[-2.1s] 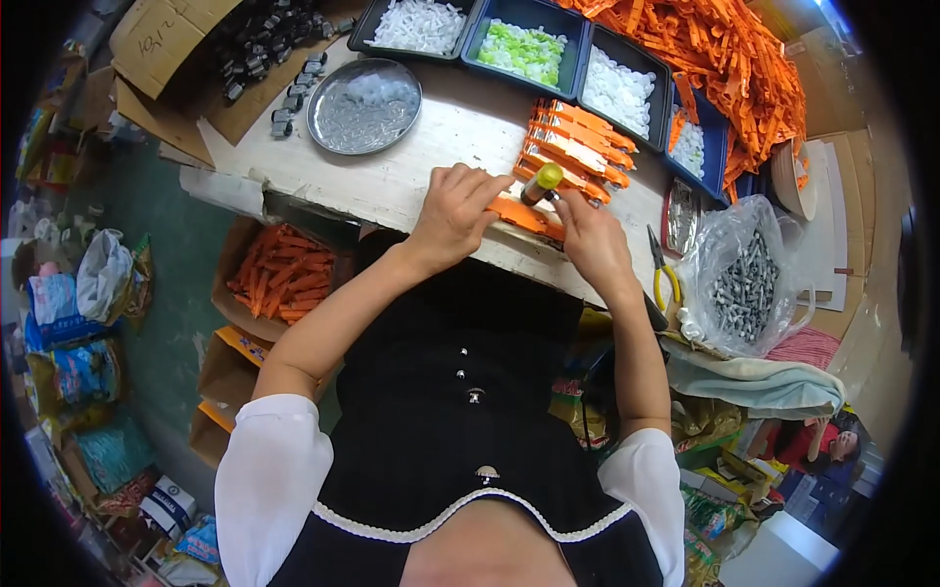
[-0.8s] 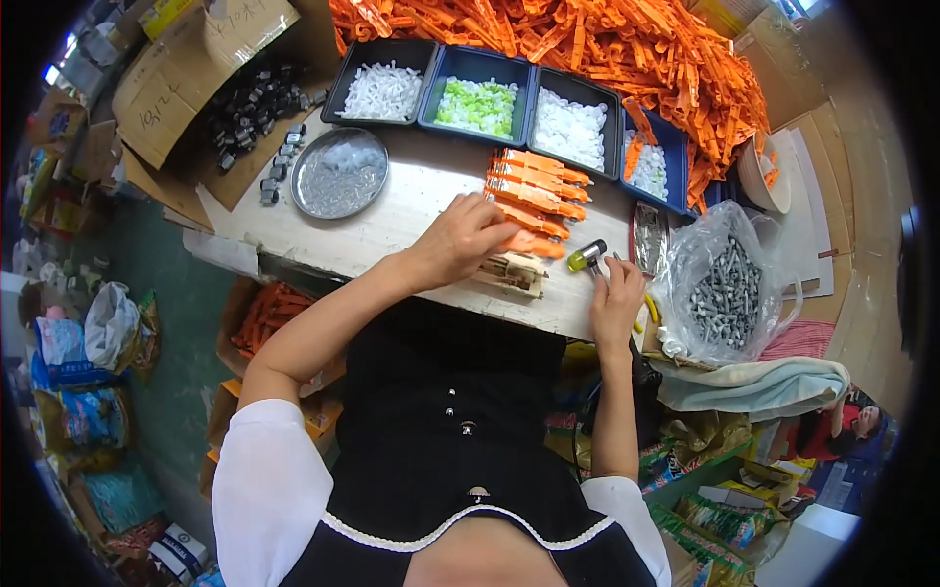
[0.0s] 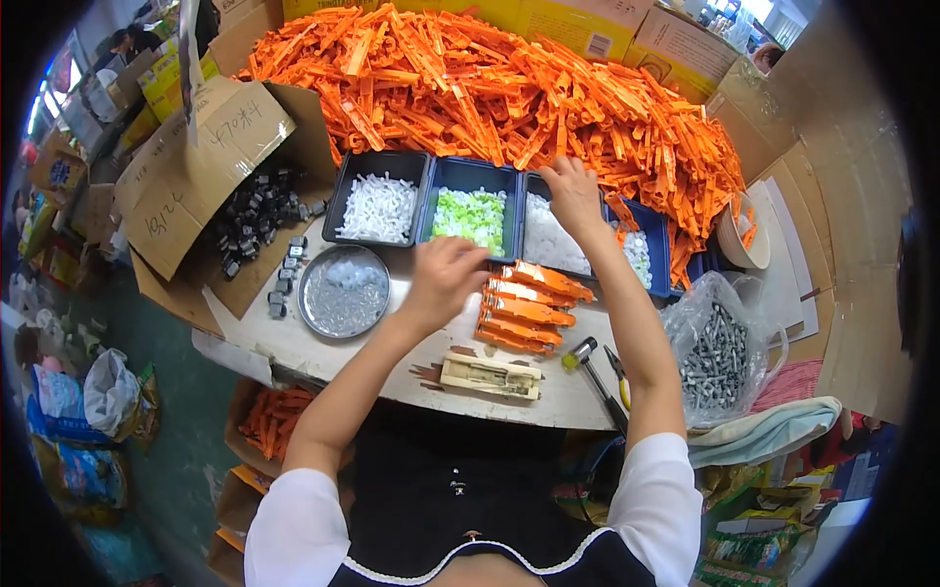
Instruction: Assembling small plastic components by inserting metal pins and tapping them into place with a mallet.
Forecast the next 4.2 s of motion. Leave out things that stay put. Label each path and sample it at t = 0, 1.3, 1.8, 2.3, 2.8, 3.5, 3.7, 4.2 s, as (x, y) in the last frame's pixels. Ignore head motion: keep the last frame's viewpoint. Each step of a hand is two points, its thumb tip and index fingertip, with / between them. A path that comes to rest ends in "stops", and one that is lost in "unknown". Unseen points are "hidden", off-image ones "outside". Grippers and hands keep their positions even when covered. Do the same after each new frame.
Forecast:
orange plastic base shell: hidden (538, 360) (492, 373) (489, 370) (484, 374) (498, 377) stops
small grey and black block: (276, 311) (281, 298) (293, 306) (303, 325) (314, 346) (455, 358) stops
left hand: (482, 278)/(485, 255) (288, 307)/(276, 296) (299, 306)/(289, 305) (307, 333)/(306, 326) (324, 351)/(317, 337) (460, 369)/(460, 355) (457, 361)/(453, 354) (461, 355)/(455, 355)
right hand: (554, 182)/(545, 170) (535, 358)/(525, 343) (484, 391)/(480, 356) (468, 389)/(461, 355) (514, 379)/(513, 367) (524, 378)/(527, 371) (525, 374)/(527, 367) (542, 358)/(542, 351)

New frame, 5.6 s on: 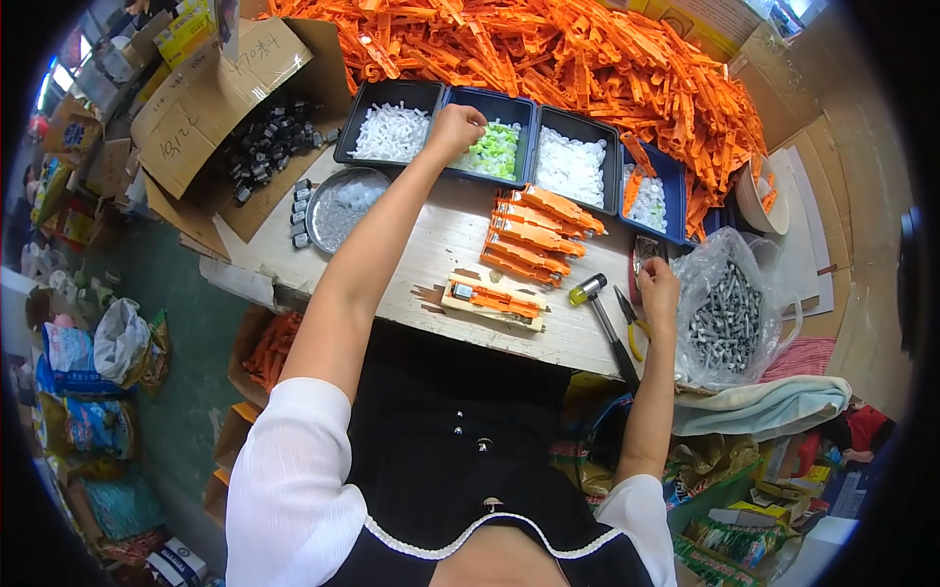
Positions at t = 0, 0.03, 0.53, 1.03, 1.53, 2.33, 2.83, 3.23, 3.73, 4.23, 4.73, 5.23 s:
small green plastic piece: hidden hidden (502, 294) (493, 317) (486, 311) (493, 289) (479, 289) (482, 288) hidden hidden hidden hidden
small white plastic piece: hidden hidden hidden hidden hidden hidden hidden hidden hidden hidden (522, 294) (505, 313)
left hand: (482, 135)/(483, 129) (482, 133)/(483, 128) (500, 297)/(504, 286) (490, 325)/(496, 298) (482, 319)/(488, 298) (485, 297)/(488, 282) (474, 288)/(479, 275) (477, 287)/(480, 277) (551, 180)/(549, 178) (544, 151)/(545, 153) (515, 299)/(516, 292) (497, 317)/(501, 308)
right hand: (646, 273)/(647, 270) (645, 273)/(647, 269) (578, 287)/(578, 286) (505, 310)/(503, 307) (506, 310)/(507, 306) (507, 298)/(508, 295) (490, 290)/(491, 287) (497, 290)/(496, 284) (552, 301)/(555, 295) (563, 304)/(567, 298) (542, 281)/(537, 281) (506, 296)/(504, 298)

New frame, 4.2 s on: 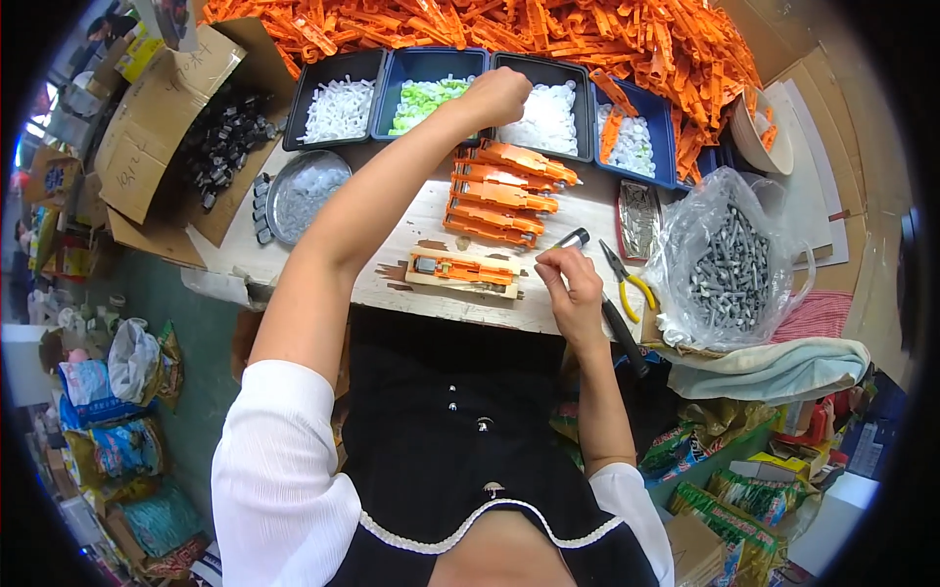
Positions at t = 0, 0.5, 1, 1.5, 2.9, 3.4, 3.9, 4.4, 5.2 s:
small white plastic piece: hidden (487, 263) (474, 284) (462, 274) hidden hidden hidden hidden hidden
small white plastic catch: hidden hidden hidden hidden hidden hidden hidden (581, 183) (466, 265)
left hand: (509, 102)/(511, 104) (480, 268)/(481, 260) (465, 289)/(467, 279) (454, 271)/(458, 266) (499, 256)/(495, 241) (613, 155)/(615, 153) (620, 140)/(628, 143) (581, 167)/(594, 167) (453, 262)/(463, 250)
right hand: (542, 267)/(545, 260) (510, 245)/(506, 245) (473, 265)/(472, 267) (473, 277)/(474, 269) (586, 250)/(586, 242) (628, 229)/(631, 224) (632, 227)/(625, 224) (616, 230)/(617, 224) (486, 265)/(485, 259)

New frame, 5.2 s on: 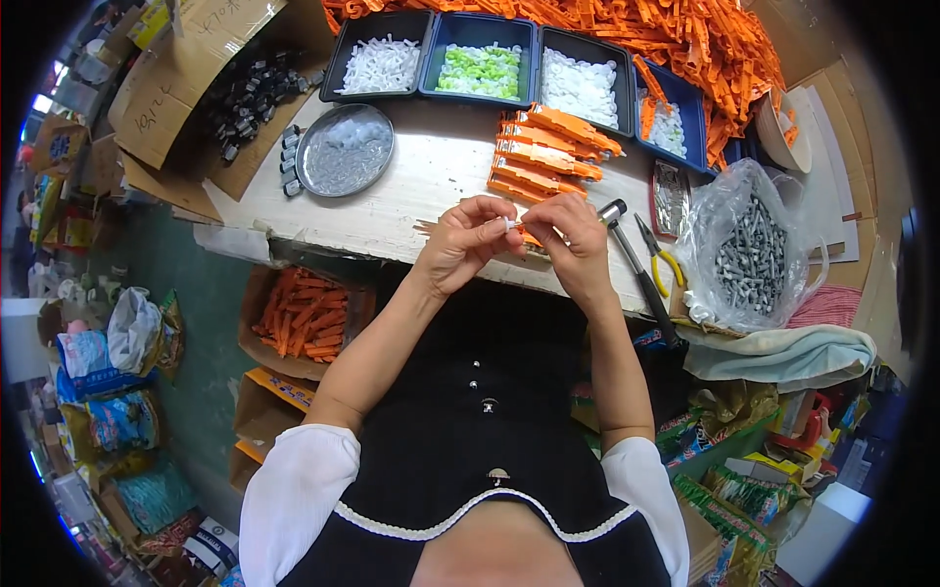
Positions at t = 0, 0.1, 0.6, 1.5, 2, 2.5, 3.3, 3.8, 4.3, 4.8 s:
left hand: (499, 221)/(508, 210) (497, 221)/(507, 210) (499, 229)/(505, 216) (504, 231)/(504, 223) (495, 233)/(492, 224) (499, 237)/(498, 229) (507, 237)/(504, 232) (458, 129)/(457, 121) (417, 46)/(412, 42) (347, 116)/(350, 111)
right hand: (531, 225)/(531, 219) (531, 223)/(531, 218) (526, 223)/(524, 218) (521, 232)/(524, 226) (518, 234)/(523, 231) (514, 233)/(514, 228) (594, 238)/(595, 232) (738, 253)/(744, 246) (735, 259)/(736, 250) (745, 245)/(748, 236)

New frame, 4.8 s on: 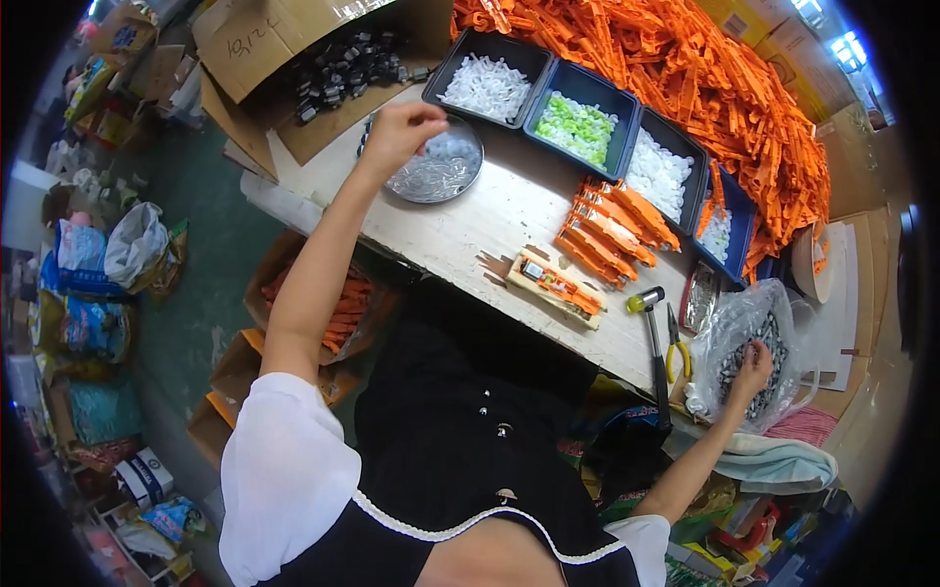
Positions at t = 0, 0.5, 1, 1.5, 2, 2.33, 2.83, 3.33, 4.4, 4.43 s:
grey plastic plunger rod: hidden hidden hidden (685, 312) (564, 259) (560, 264) (564, 282) (587, 302) (577, 297) (576, 297)
small metal spring: hidden hidden hidden (453, 159) (539, 249) (544, 256) (555, 277) hidden hidden hidden
left hand: (442, 126)/(444, 122) (429, 152)/(430, 145) (435, 151)/(435, 149) (450, 165)/(450, 157) (526, 246)/(535, 236) (533, 255)/(543, 248) (547, 278)/(555, 271) (550, 289)/(559, 269) (555, 291)/(556, 287) (554, 291)/(555, 287)
right hand: (748, 351)/(753, 344) (755, 335)/(761, 326) (753, 333)/(762, 321) (683, 313)/(683, 300) (572, 273)/(577, 260) (568, 275)/(574, 265) (571, 286)/(566, 276) (602, 309)/(597, 302) (587, 301)/(591, 305) (587, 301)/(592, 306)

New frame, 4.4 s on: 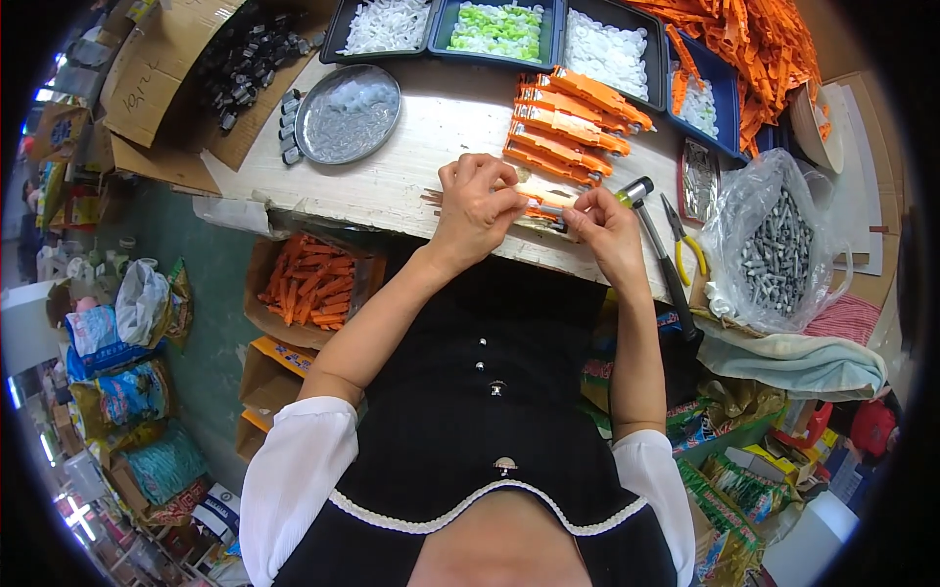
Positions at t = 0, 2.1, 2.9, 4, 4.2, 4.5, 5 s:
small mallet with yellow tip: (660, 249) (660, 249) (656, 241) (612, 232) (597, 248) (599, 257) (564, 223)
orange plastic cover shell: (679, 90) (510, 195) (529, 201) (535, 199) (528, 198) (531, 201) (518, 200)
left hand: (523, 209)/(521, 204) (485, 208)/(486, 169) (481, 203)/(501, 198) (480, 200)/(535, 203) (478, 208)/(532, 210) (483, 205)/(529, 206) (486, 190)/(522, 154)
right hand: (565, 211)/(573, 216) (510, 208)/(510, 183) (647, 229)/(657, 214) (591, 228)/(598, 214) (584, 235)/(589, 219) (584, 237)/(590, 224) (560, 211)/(557, 194)

